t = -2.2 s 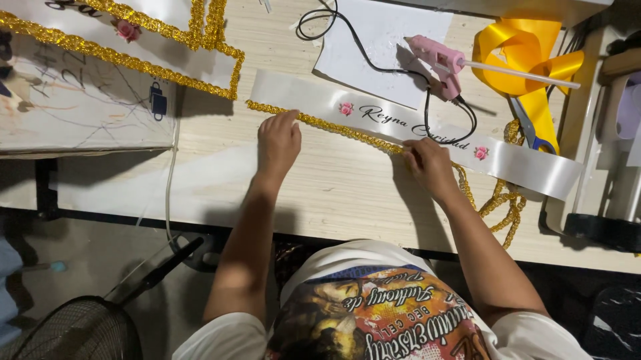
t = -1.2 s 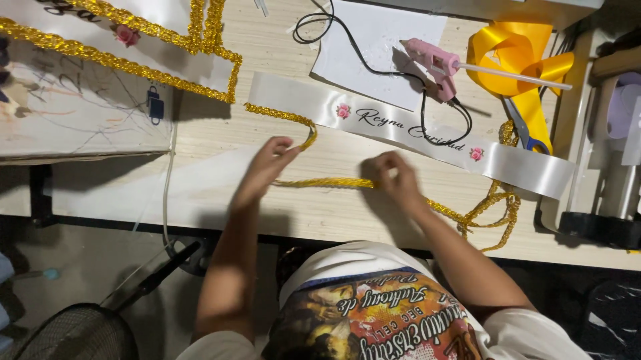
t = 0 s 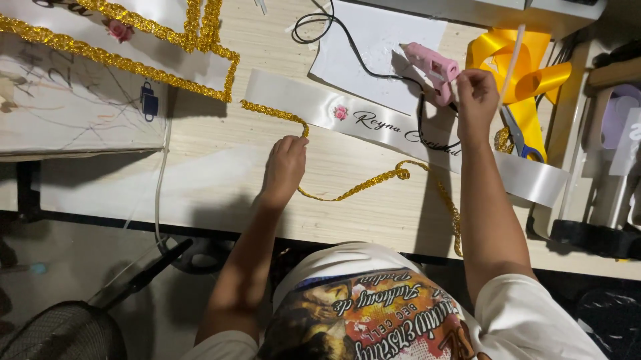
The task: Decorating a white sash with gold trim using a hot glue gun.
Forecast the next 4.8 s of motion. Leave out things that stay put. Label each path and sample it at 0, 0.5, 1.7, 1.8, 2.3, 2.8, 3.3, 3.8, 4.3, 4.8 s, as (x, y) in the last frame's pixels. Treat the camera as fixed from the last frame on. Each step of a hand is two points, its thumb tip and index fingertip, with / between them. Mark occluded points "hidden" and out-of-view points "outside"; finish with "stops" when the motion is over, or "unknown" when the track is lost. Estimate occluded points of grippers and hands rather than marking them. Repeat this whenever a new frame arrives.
long gold sequin trim: (371, 182) (376, 182) (377, 181) (377, 181) (377, 176) (374, 176) (367, 171) (359, 181) (352, 171) (353, 170)
pink hot glue gun: (433, 67) (433, 67) (433, 67) (433, 67) (433, 67) (434, 61) (438, 66) (390, 119) (391, 98) (347, 113)
long translucent glue stick: (511, 66) (485, 70) (525, 90) (524, 90) (504, 92) (496, 103) (554, 72) (465, 110) (483, 75) (417, 95)
left hand: (305, 148)/(306, 140) (306, 149)/(308, 142) (307, 148)/(306, 143) (308, 147)/(307, 144) (326, 131)/(317, 135) (324, 138)/(311, 139) (310, 129)/(306, 123) (291, 119)/(295, 113) (300, 124)/(292, 122) (288, 116)/(288, 111)
right hand: (465, 76)/(465, 76) (496, 88)/(505, 88) (501, 77)/(494, 77) (498, 77)/(492, 77) (468, 77)/(467, 74) (431, 77)/(441, 61) (440, 80)/(436, 77) (395, 127)/(395, 123) (395, 111)/(396, 105) (351, 122)/(354, 111)

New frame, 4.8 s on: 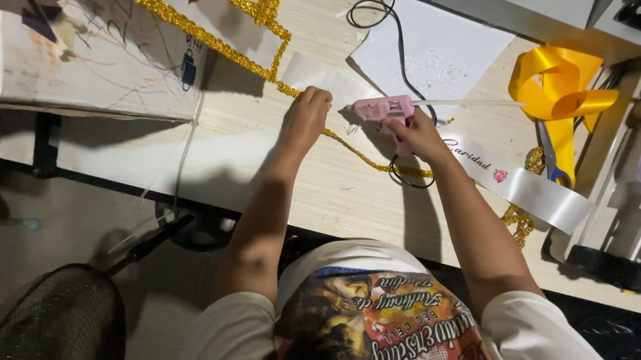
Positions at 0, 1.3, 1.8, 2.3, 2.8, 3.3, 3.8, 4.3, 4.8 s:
long gold sequin trim: (384, 168) (373, 150) (371, 146) (369, 146) (369, 145) (370, 143) (373, 146) (379, 147) (383, 149)
pink hot glue gun: (386, 110) (357, 95) (352, 93) (342, 89) (343, 90) (350, 92) (368, 98) (387, 107) (403, 116)
long translucent glue stick: (468, 102) (440, 62) (435, 60) (417, 52) (415, 52) (424, 57) (442, 67) (464, 81) (484, 95)
left hand: (328, 103)/(329, 99) (312, 98)/(317, 94) (311, 99)/(308, 95) stops
right hand: (389, 120)/(392, 110) (364, 103)/(369, 94) (359, 102)/(364, 95) (348, 99)/(356, 94) (349, 99)/(359, 94) (355, 101)/(365, 96) (371, 109)/(379, 103) (387, 118)/(394, 115) (404, 127)/(410, 125)

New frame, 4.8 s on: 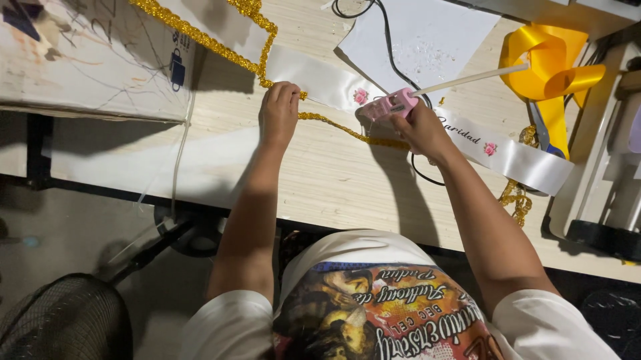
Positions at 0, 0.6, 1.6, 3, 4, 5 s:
long gold sequin trim: (375, 141) (379, 142) (389, 144) (397, 151) (437, 149) (441, 144)
pink hot glue gun: (392, 106) (406, 112) (499, 46) stops
long translucent glue stick: (471, 79) (481, 92) (570, 87) stops
left hand: (298, 95)/(296, 90) (299, 93)/(298, 90) (302, 96)/(302, 92) (306, 96)/(300, 86) (310, 113)/(313, 95) (325, 124)/(325, 95)
right hand: (394, 117)/(400, 115) (405, 125)/(416, 122) (492, 64)/(499, 57) (327, 133)/(331, 130) (383, 124)/(388, 124) (379, 116)/(386, 118)

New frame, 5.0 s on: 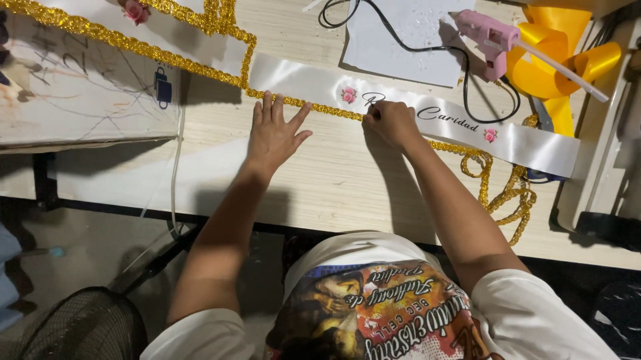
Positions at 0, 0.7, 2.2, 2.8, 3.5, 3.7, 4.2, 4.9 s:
long gold sequin trim: (429, 144) (410, 138) (401, 125) (398, 134) stops
left hand: (310, 132)/(308, 103) (309, 133)/(308, 103) (308, 134)/(303, 104) (307, 134)/(303, 105) (307, 133)/(303, 105) (306, 133)/(303, 106) (298, 127)/(290, 103) (301, 127)/(289, 98)
right hand: (365, 119)/(373, 121) (364, 126)/(352, 114) (343, 128)/(339, 112) (321, 138)/(316, 115) (346, 143)/(337, 122) (352, 145)/(344, 124) (357, 140)/(353, 122) (346, 132)/(342, 114)

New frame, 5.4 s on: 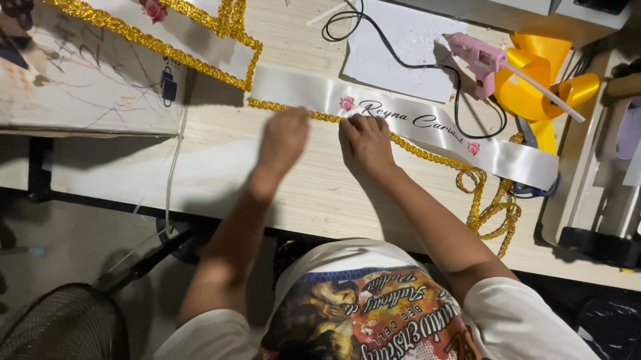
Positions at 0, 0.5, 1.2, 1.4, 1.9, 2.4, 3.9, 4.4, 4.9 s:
long gold sequin trim: (401, 141) (383, 143) (376, 138) (378, 134) (387, 135) (394, 135) (385, 147) stops
left hand: (306, 122)/(306, 114) (303, 115)/(308, 108) (297, 109)/(292, 101) (336, 130)/(337, 119) (332, 125)/(333, 116) (313, 127)/(317, 107) (298, 106)/(266, 82) (293, 107)/(256, 83) (287, 115)/(286, 107)
right hand: (350, 137)/(344, 119) (382, 135)/(388, 120) (376, 143)/(379, 138) (380, 141)/(381, 132) (390, 148)/(396, 131) (402, 147)/(403, 134) (319, 134)/(317, 118) (321, 136)/(311, 114) (337, 130)/(320, 110)

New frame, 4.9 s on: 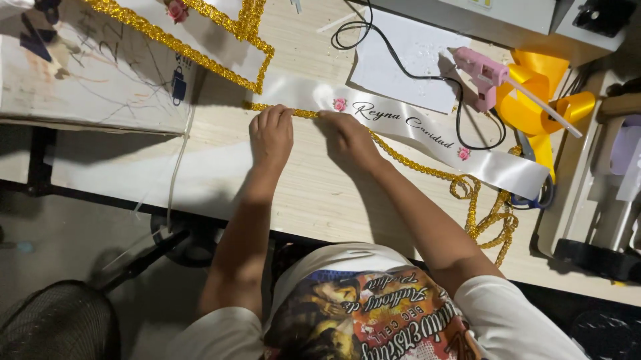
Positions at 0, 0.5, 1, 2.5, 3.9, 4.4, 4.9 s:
white satin sash printed Reyna Caridad: (402, 121) (416, 120) (400, 122) (408, 120) (402, 131) stops
long gold sequin trim: (391, 152) (407, 162) (370, 132) (406, 141) (371, 162) (375, 157) (376, 158)
pink hot glue gun: (481, 71) (481, 71) (481, 71) (481, 71) (481, 71) (460, 66) (421, 109)
long translucent glue stick: (543, 106) (543, 106) (543, 106) (543, 106) (543, 106) (496, 100) (522, 79)
left hand: (291, 118)/(291, 110) (293, 113)/(297, 107) (255, 104)/(251, 93) (344, 109)/(341, 107) (349, 125)/(338, 124) (346, 131)/(351, 125) (346, 126)/(342, 121)
right hand: (340, 134)/(324, 115) (376, 117)/(372, 111) (373, 142)/(377, 135) (430, 149)/(430, 139) (480, 118)/(497, 121) (463, 84)/(471, 67) (425, 124)/(424, 121)

